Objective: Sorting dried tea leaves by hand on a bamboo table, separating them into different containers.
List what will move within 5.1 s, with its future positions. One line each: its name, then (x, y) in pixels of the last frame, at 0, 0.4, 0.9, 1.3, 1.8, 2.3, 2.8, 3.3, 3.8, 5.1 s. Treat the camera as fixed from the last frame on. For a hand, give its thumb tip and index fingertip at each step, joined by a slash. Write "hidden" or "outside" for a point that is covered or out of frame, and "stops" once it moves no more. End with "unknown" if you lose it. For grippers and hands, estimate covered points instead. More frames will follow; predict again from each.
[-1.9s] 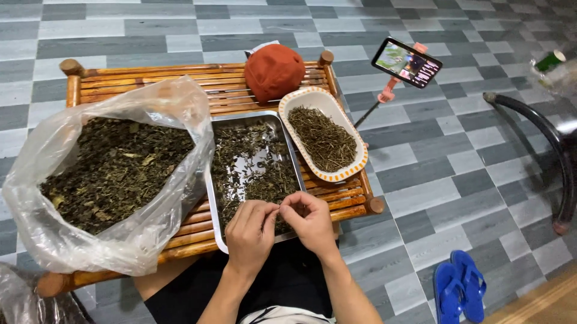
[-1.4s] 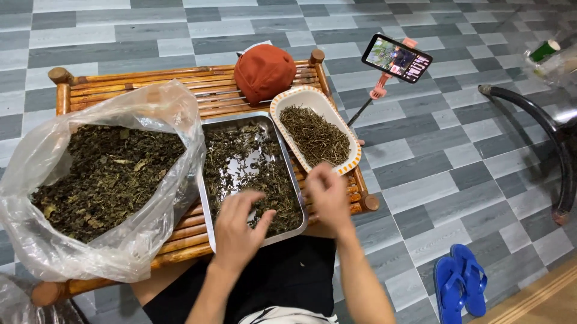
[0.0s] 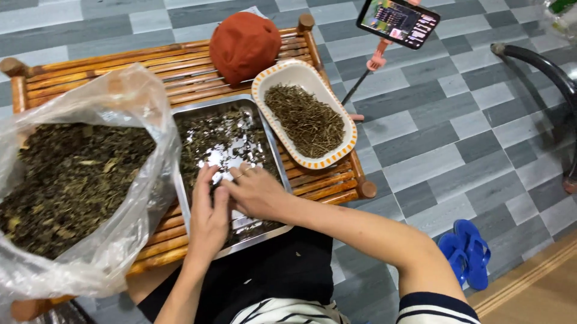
handful of dried tea leaves: hidden (220, 212) hidden hidden hidden (227, 198) (226, 213) (221, 218) (231, 214) (207, 202)
left hand: (224, 187)/(218, 166) (193, 194)/(197, 171) (212, 192)/(233, 171) (206, 199)/(216, 195) (210, 195)/(219, 184) (202, 189)/(215, 166) (199, 204)/(212, 182) (201, 202)/(211, 190) (207, 202)/(223, 185) (184, 195)/(190, 175)
right hand: (231, 199)/(227, 182) (224, 197)/(230, 187) (219, 215)/(223, 213) (215, 218)/(222, 210) (218, 210)/(216, 206) (234, 142)/(218, 159) (218, 207)/(204, 203) (216, 207)/(215, 207) (219, 197)/(226, 200) (230, 201)/(230, 197)

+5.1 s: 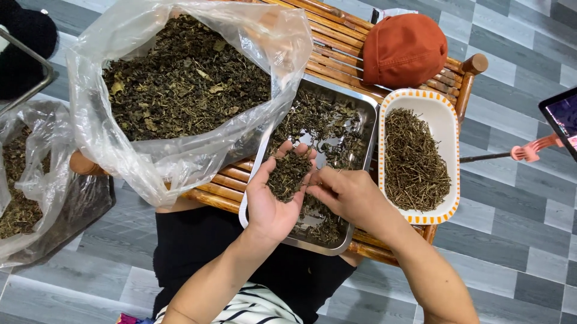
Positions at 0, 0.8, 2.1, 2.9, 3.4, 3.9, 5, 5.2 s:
handful of dried tea leaves: (288, 175) (305, 184) (301, 193) (304, 198) (302, 201) (309, 196) (322, 195) (324, 193)
left hand: (273, 156)/(288, 141) (292, 165)/(308, 154) (284, 171)/(308, 157) (291, 177)/(313, 163) (289, 178)/(309, 171) (294, 174)/(316, 165) (309, 177)/(337, 159) (311, 174)/(337, 153)
right hand: (311, 189)/(314, 186) (418, 157)/(421, 156) (327, 184)/(319, 167) (322, 192)/(316, 176) (310, 201)/(305, 186) (327, 168)/(322, 171) (351, 146)/(320, 147) (353, 146)/(322, 146)

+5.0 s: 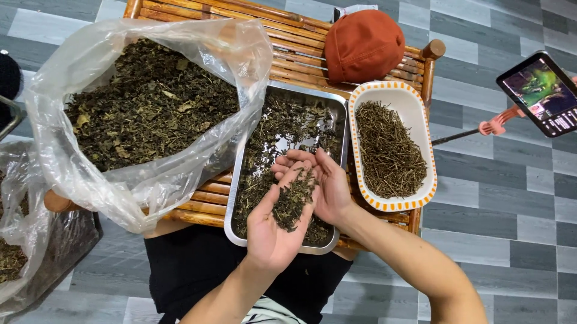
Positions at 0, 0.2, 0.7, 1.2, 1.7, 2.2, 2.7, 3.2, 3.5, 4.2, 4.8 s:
handful of dried tea leaves: (292, 201) (294, 199) (284, 205) (276, 204) (276, 194) (270, 193) (275, 191) (291, 186) (295, 201) (282, 198) (292, 209)
small clump of tea leaf bits: hidden hidden (316, 168) (329, 156) (328, 175) hidden hidden hidden hidden hidden hidden
left hand: (277, 185)/(303, 164) (278, 182)/(303, 157) (270, 188)/(296, 161) (264, 188)/(281, 166) (259, 174)/(280, 155) (256, 178)/(269, 167) (257, 165)/(287, 155) (284, 155)/(303, 147) (304, 155)/(319, 163) (270, 173)/(292, 156) (284, 181)/(308, 171)
right hand: (319, 148)/(289, 153) (321, 148)/(290, 152) (332, 142)/(300, 143) (359, 138)/(331, 124) (353, 156)/(337, 140) (260, 56)/(209, 49) (326, 176)/(315, 164) (320, 182)/(311, 173) (313, 184)/(304, 182) (351, 154)/(334, 132) (351, 150)/(313, 152)

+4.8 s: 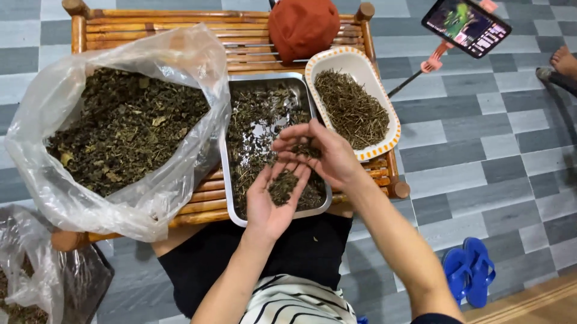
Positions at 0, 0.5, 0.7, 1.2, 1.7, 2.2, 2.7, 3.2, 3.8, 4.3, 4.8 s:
left hand: (267, 164)/(286, 150) (261, 163)/(279, 147) (258, 164)/(277, 145) (251, 167)/(272, 146) (253, 167)/(275, 147) (255, 165)/(276, 144) (259, 170)/(275, 150) (263, 174)/(280, 155) stops
right hand: (316, 117)/(284, 129) (338, 117)/(278, 138) (306, 134)/(283, 133) (291, 167)/(286, 163) (291, 157)/(289, 159) (354, 118)/(349, 112) (290, 167)/(289, 164) (291, 174)/(292, 168) (292, 170)/(291, 167) (294, 167)/(290, 170) (303, 159)/(301, 160)

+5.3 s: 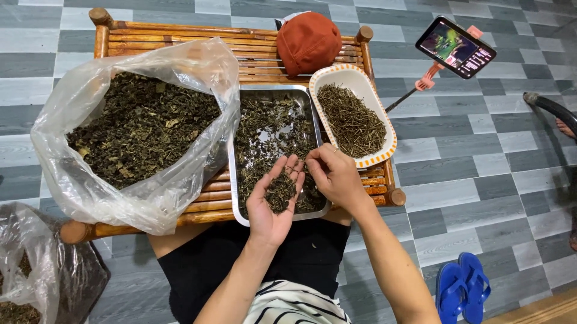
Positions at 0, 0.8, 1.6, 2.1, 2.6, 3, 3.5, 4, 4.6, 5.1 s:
handful of dried tea leaves: (279, 192) (279, 192) (279, 194) (273, 188) (280, 192) (281, 167) (296, 156) (282, 164) (292, 172) (298, 158)
left hand: (266, 173)/(284, 155) (265, 174)/(281, 154) (268, 176)/(282, 157) (253, 171)/(272, 150) (265, 176)/(279, 163) (257, 158)/(280, 139) (257, 160)/(264, 134) (253, 156)/(271, 139) (271, 154)/(304, 127) (263, 158)/(280, 146)
right hand: (309, 159)/(308, 162) (300, 172)/(303, 172) (304, 164)/(305, 168) (354, 137)/(358, 123) (274, 163)/(265, 151) (313, 155)/(296, 144) (322, 138)/(303, 125) (335, 129)/(292, 124) (314, 153)/(299, 145) (333, 137)/(301, 130)

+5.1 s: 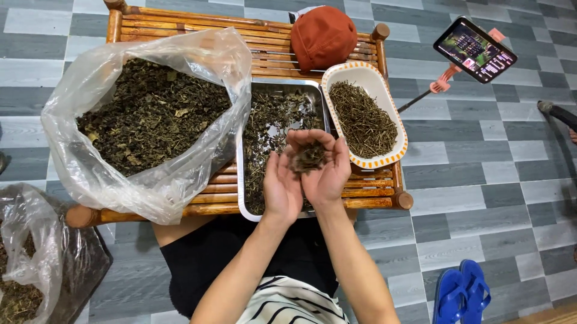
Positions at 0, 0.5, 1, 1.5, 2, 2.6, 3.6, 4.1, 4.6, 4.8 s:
handful of dried tea leaves: (308, 157) (285, 170) (301, 175) (308, 163) (289, 176) (308, 170) (290, 174) hidden hidden hidden
left hand: (273, 155)/(290, 144) (270, 151)/(286, 134) (284, 155)/(318, 134) (268, 156)/(286, 136) (267, 156)/(286, 139) (260, 169)/(281, 126) (272, 153)/(302, 134) (295, 160)/(280, 129) (268, 147)/(277, 126) (261, 149)/(273, 131)
right hand: (344, 139)/(313, 129) (339, 134)/(318, 143) (322, 151)/(305, 141) (335, 142)/(306, 131) (362, 154)/(318, 139) (326, 148)/(309, 136) (322, 157)/(308, 161) (311, 155)/(297, 149) (261, 181)/(256, 148) (255, 190)/(250, 150)

